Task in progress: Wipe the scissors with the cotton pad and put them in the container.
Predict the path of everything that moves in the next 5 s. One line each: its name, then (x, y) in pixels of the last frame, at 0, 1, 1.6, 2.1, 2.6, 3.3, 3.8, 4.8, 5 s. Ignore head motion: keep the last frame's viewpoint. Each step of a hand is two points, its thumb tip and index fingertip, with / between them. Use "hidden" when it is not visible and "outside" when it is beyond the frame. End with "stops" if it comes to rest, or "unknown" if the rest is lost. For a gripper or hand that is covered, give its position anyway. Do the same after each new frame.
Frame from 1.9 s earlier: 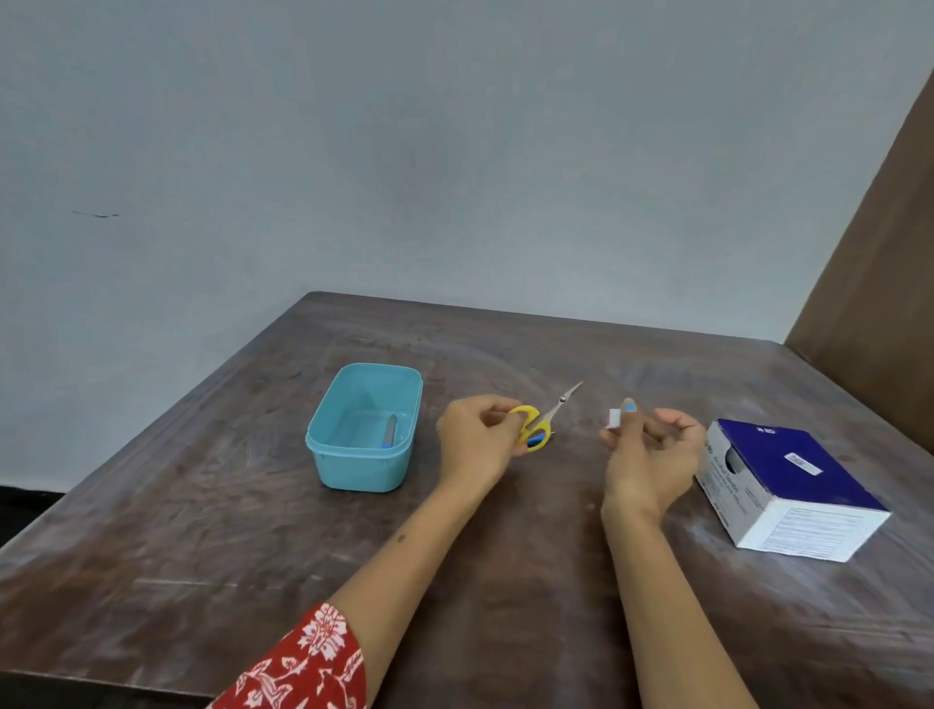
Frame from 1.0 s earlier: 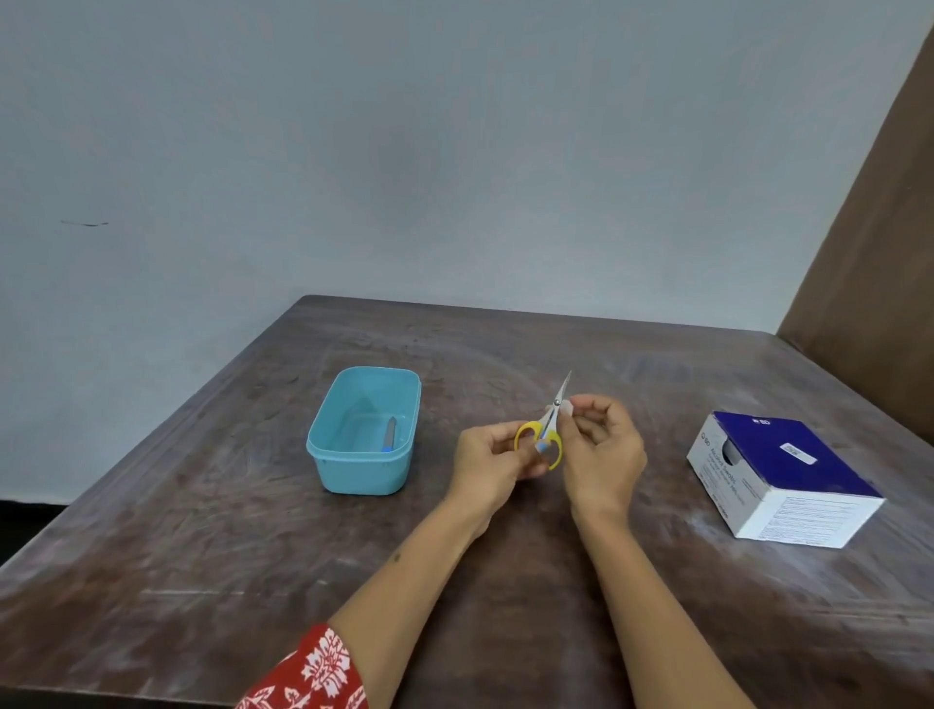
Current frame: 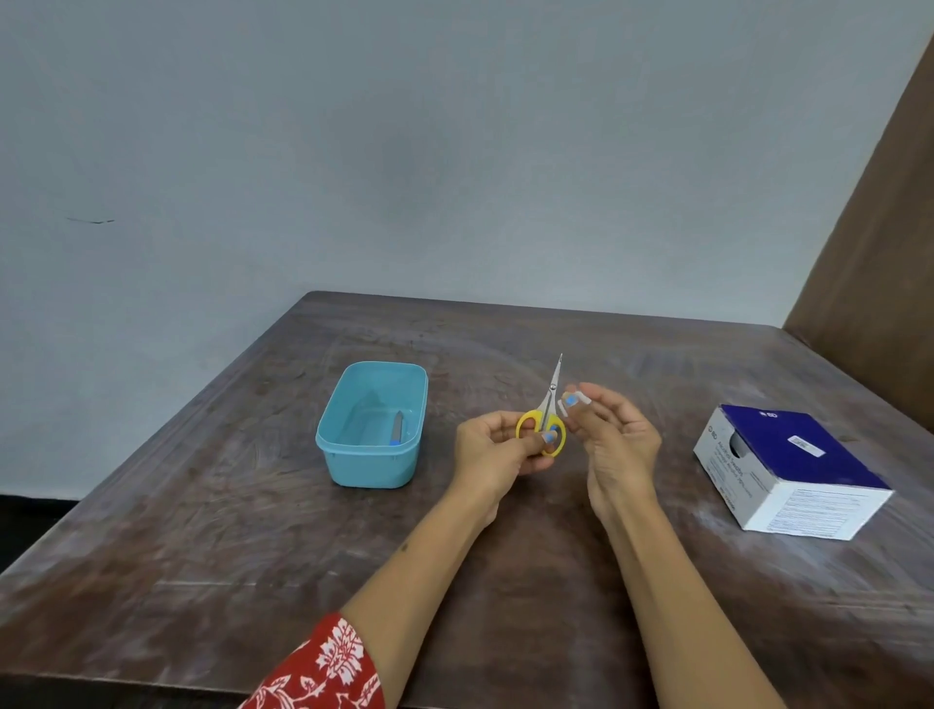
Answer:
yellow-handled scissors: (547, 408) (527, 393) (526, 394) (548, 407) (557, 411) (566, 423) (558, 417) stops
white cotton pad: (575, 399) (546, 408) (550, 413) (562, 394) (561, 395) (572, 389) (562, 389) (564, 390) (557, 396)
left hand: (553, 437)/(545, 423) (533, 413)/(537, 407) (537, 415)/(541, 417) (545, 434)/(533, 399) (558, 443)/(558, 417) (565, 456)/(566, 434) (560, 447)/(565, 431) (557, 446)/(568, 436) (553, 444)/(561, 432)
right hand: (564, 401)/(577, 390) (552, 409)/(550, 396) (560, 412)/(587, 396) (568, 398)/(589, 388) (554, 397)/(606, 378) (570, 387)/(605, 372) (560, 391)/(564, 385) (564, 388)/(564, 386) (556, 395)/(556, 392)

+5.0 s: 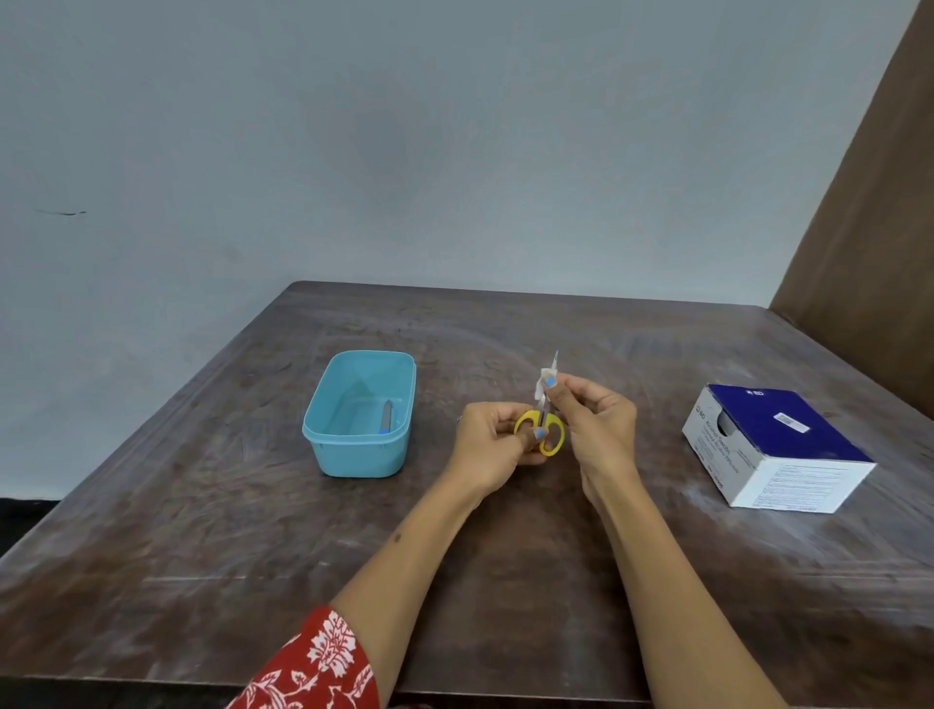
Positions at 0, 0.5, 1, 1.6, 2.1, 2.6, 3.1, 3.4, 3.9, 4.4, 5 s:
yellow-handled scissors: (544, 406) (540, 403) (541, 401) (535, 398) (514, 384) (519, 382) (513, 381) (517, 380) (512, 371) (515, 369) (522, 378)
white cotton pad: (546, 380) (541, 378) (542, 376) (536, 383) (528, 394) (531, 393) (529, 401) (532, 396) (531, 393) (540, 386) (525, 390)
left hand: (542, 429)/(550, 416) (540, 425)/(548, 411) (538, 421)/(547, 408) (532, 418)/(540, 406) (513, 405)/(519, 389) (517, 405)/(523, 389) (512, 400)/(517, 387) (515, 400)/(518, 386) (503, 386)/(515, 381) (505, 385)/(518, 376) (513, 392)/(535, 387)
right hand: (545, 379)/(545, 377) (540, 381)/(543, 377) (543, 380)/(546, 374) (536, 390)/(539, 380) (534, 401)/(530, 387) (532, 396)/(527, 383) (534, 394)/(529, 387) (538, 395)/(534, 385) (530, 394)/(527, 388) (537, 389)/(540, 382) (533, 393)/(524, 381)

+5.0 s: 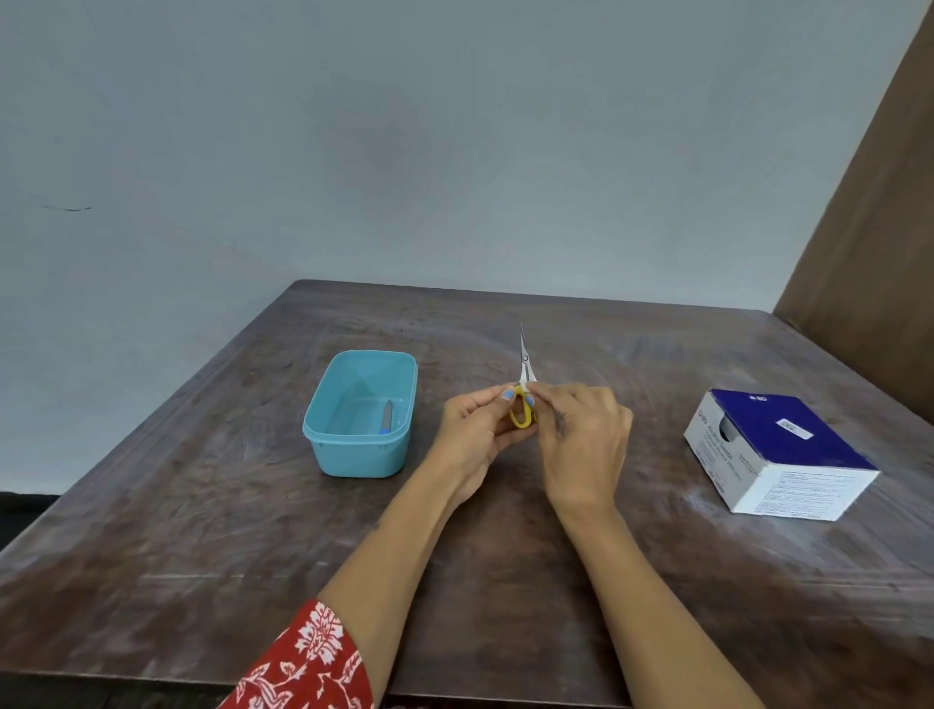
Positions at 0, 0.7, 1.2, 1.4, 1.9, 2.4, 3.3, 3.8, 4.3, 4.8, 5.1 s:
yellow-handled scissors: (524, 380) (519, 378) (536, 382) (539, 381) (546, 376) (538, 375) (538, 378) (544, 380) (536, 375) (532, 377) (532, 389)
white cotton pad: (527, 392) (507, 399) (530, 384) (530, 381) (519, 387) (509, 397) (537, 384) (547, 386) (531, 389) (548, 383) (532, 381)
left hand: (515, 394)/(537, 390) (506, 395)/(530, 383) (533, 413)/(551, 385) (531, 407)/(544, 383) (529, 406)/(541, 386) (508, 382)/(529, 382) (520, 395)/(535, 387) (525, 401)/(540, 390) (518, 395)/(531, 386) (510, 400)/(518, 380) (526, 413)/(531, 389)
right hand: (534, 396)/(526, 383) (525, 401)/(512, 391) (540, 393)/(536, 384) (538, 392)/(532, 379) (537, 391)/(526, 380) (530, 400)/(514, 392) (550, 386)/(544, 384) (554, 387)/(550, 385) (542, 394)/(537, 389) (560, 392)/(547, 380) (552, 393)/(541, 381)

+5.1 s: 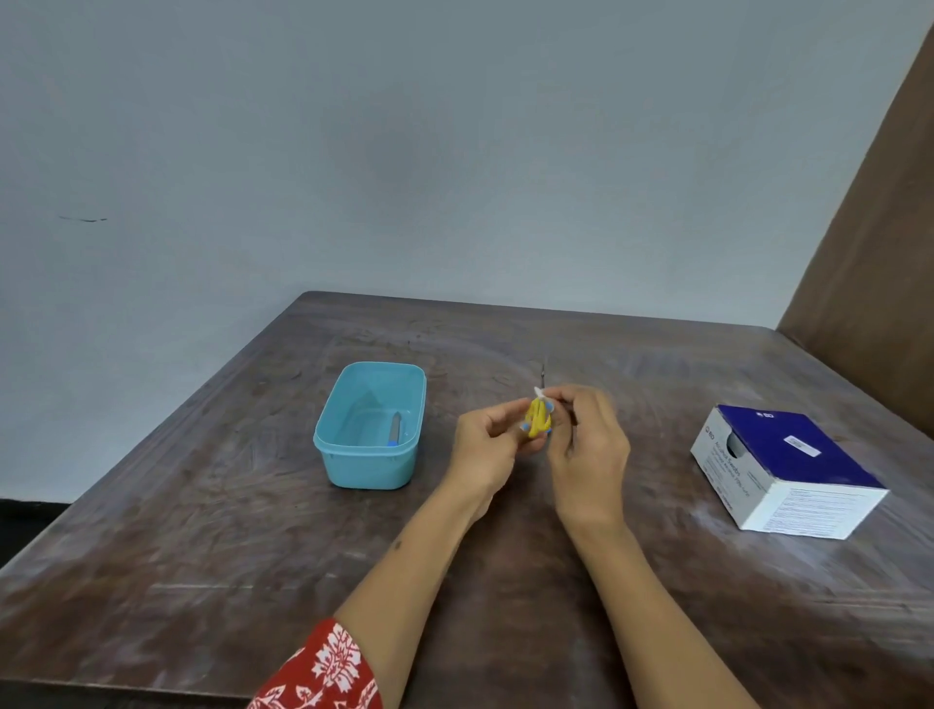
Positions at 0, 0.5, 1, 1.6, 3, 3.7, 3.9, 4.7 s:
yellow-handled scissors: (540, 402) (535, 398) (541, 393) (548, 395) (539, 390) (530, 391) stops
white cotton pad: (540, 395) (524, 396) (541, 399) (545, 391) (528, 405) (531, 407) (527, 414) hidden
left hand: (533, 426)/(538, 402) (522, 404)/(545, 405) (525, 403)/(548, 398) (534, 412)/(556, 399) (525, 405)/(545, 400) (521, 413)/(544, 395) stops
right hand: (560, 407)/(549, 394) (542, 407)/(530, 398) (550, 405)/(542, 400) (559, 400)/(549, 392) (556, 405)/(543, 400) (539, 407)/(540, 412) (532, 413)/(537, 419) (570, 409)/(559, 405)

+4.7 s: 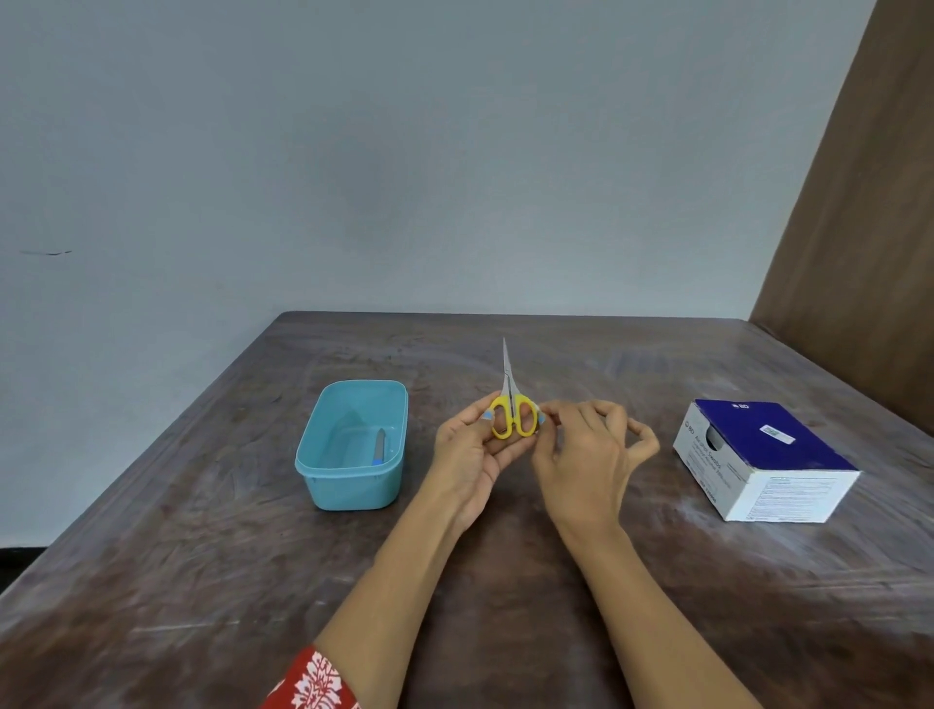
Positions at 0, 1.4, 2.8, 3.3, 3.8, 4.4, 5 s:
yellow-handled scissors: (511, 393) (536, 423) (547, 436) (543, 434) (550, 439) (545, 441) (529, 431)
left hand: (502, 419)/(515, 393) (520, 443)/(539, 420) (540, 446)/(550, 435) (527, 439)/(538, 428) (532, 445)/(546, 434) (530, 445)/(542, 435) (516, 435)/(532, 425)
right hand: (552, 415)/(541, 411) (553, 406)/(550, 408) (556, 401)/(559, 401) (545, 401)/(544, 398) (555, 398)/(553, 397) (553, 400)/(553, 399) (529, 417)/(531, 412)

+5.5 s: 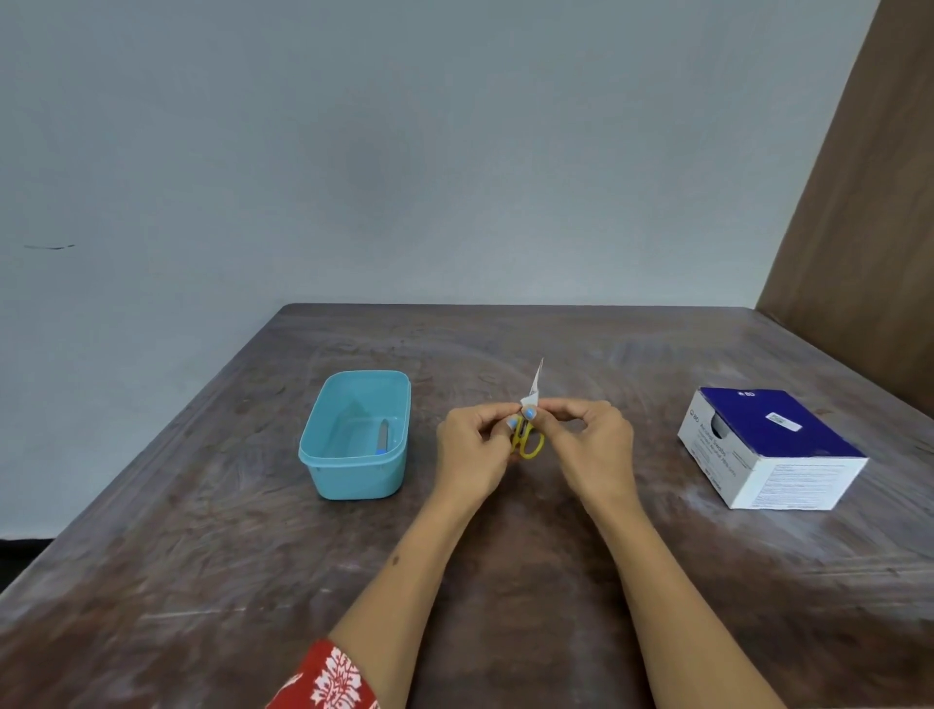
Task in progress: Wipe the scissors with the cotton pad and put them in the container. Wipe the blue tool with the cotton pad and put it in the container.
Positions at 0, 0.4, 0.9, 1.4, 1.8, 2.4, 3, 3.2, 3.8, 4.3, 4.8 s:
yellow-handled scissors: (528, 414) (516, 400) (515, 379) (381, 337) hidden hidden (358, 437) stops
white cotton pad: (530, 403) (532, 408) (521, 424) (543, 406) (542, 411) (542, 410) (561, 396) (559, 393) (596, 381) (544, 392) (531, 392)
blue manicure tool: hidden hidden (519, 439) (519, 439) (519, 439) (519, 439) (519, 439) (519, 439) (551, 430) (529, 394) (534, 397)
left hand: (513, 418)/(523, 405) (499, 409)/(508, 388) (495, 390)/(500, 366) (360, 347)/(378, 348) (347, 420)/(347, 416) (352, 412)/(355, 401) (504, 441)/(511, 426) (508, 459)/(517, 435) (508, 467)/(522, 448) (514, 422)/(526, 392) (523, 437)/(529, 405)
right hand: (527, 409)/(528, 403) (525, 413)/(524, 407) (518, 426)/(517, 423) (542, 411)/(544, 406) (543, 414)/(543, 410) (541, 413)/(543, 410) (560, 402)/(562, 397) (559, 401)/(560, 397) (591, 382)/(594, 384) (541, 405)/(541, 390) (534, 405)/(538, 391)

